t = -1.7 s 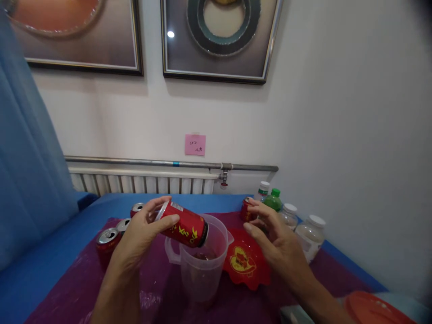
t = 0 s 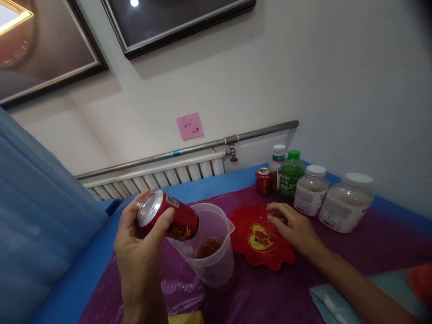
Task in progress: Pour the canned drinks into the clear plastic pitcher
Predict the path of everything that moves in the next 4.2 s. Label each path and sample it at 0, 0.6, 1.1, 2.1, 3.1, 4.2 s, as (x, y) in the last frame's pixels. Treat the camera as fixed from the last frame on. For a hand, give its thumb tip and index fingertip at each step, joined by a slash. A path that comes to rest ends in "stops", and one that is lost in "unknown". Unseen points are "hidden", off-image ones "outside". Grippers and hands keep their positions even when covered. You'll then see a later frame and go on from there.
red drink can with yellow lettering: (169, 216) (168, 216) (169, 216) (172, 217) (175, 215) (180, 221)
left hand: (168, 206)/(146, 192) (166, 206)/(144, 194) (167, 206)/(145, 192) (171, 207)/(151, 192) (169, 202)/(151, 190) (170, 211)/(154, 198)

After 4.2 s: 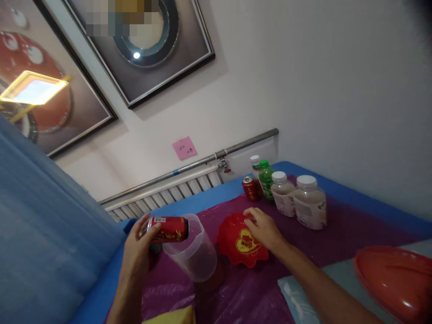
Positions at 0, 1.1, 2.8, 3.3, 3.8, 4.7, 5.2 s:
red drink can with yellow lettering: (168, 229) (124, 278) hidden hidden hidden (139, 276) (139, 276)
red drink can with yellow lettering: (250, 188) (250, 188) (250, 188) (249, 187) (245, 182) (228, 210) (189, 223)
left hand: (158, 221)/(150, 214) (134, 274)/(132, 275) unknown
right hand: (248, 219)/(244, 218) (245, 223)/(243, 222) (248, 227)/(241, 223) (246, 224)/(241, 223) (250, 224)/(244, 218) (247, 227)/(236, 209) (241, 217)/(228, 210)

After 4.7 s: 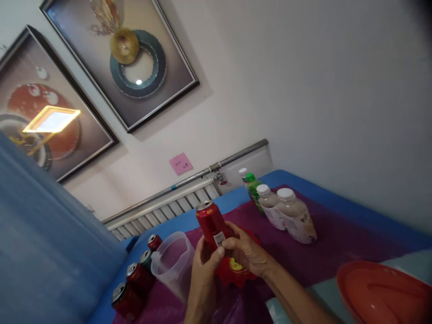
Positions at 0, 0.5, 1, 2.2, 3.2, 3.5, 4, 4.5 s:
red drink can with yellow lettering: (213, 227) (172, 243) (144, 255) (164, 252) stops
left hand: (218, 246)/(212, 230) (171, 259)/(176, 245) (146, 266)/(141, 262) (169, 245)/(154, 240) stops
right hand: (223, 245)/(217, 227) (217, 235)/(210, 227) (219, 237)/(218, 230) (217, 245)/(216, 236) (219, 247)/(217, 236) stops

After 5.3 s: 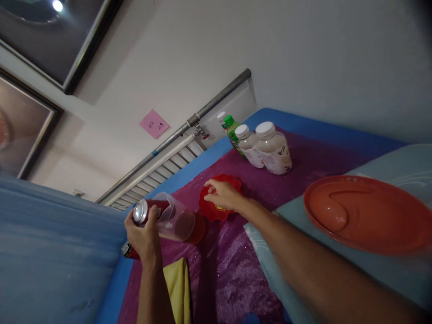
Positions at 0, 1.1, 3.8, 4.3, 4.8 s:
red drink can with yellow lettering: (151, 212) (129, 226) hidden hidden (99, 289)
clear bottle with white and yellow label: (273, 149) (273, 149) (280, 152) (220, 161) (201, 223)
white bottle cap: (265, 129) (265, 129) (262, 132) (180, 149) (168, 210)
left hand: (153, 205)/(136, 207) (120, 234)/(109, 231) (275, 128)/(266, 123) (195, 138)/(183, 140) (178, 207)/(168, 201)

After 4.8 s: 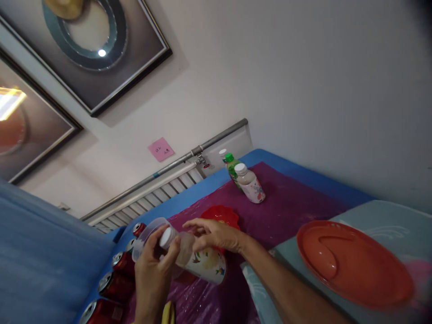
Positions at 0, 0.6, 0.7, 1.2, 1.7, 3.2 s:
clear bottle with white and yellow label: (196, 257) (193, 247) (194, 249) (193, 281) hidden (157, 268)
white bottle cap: (166, 238) (175, 217) (176, 216) (195, 217) (201, 209) (199, 210)
left hand: (178, 236)/(167, 227) (203, 256)/(189, 238) (202, 257)/(190, 243) (196, 293)/(187, 270) unknown
right hand: (190, 248)/(182, 228) (191, 254)/(180, 220) (190, 247)/(182, 214) (192, 223)/(190, 212) (198, 210)/(199, 205) (197, 211)/(197, 207)

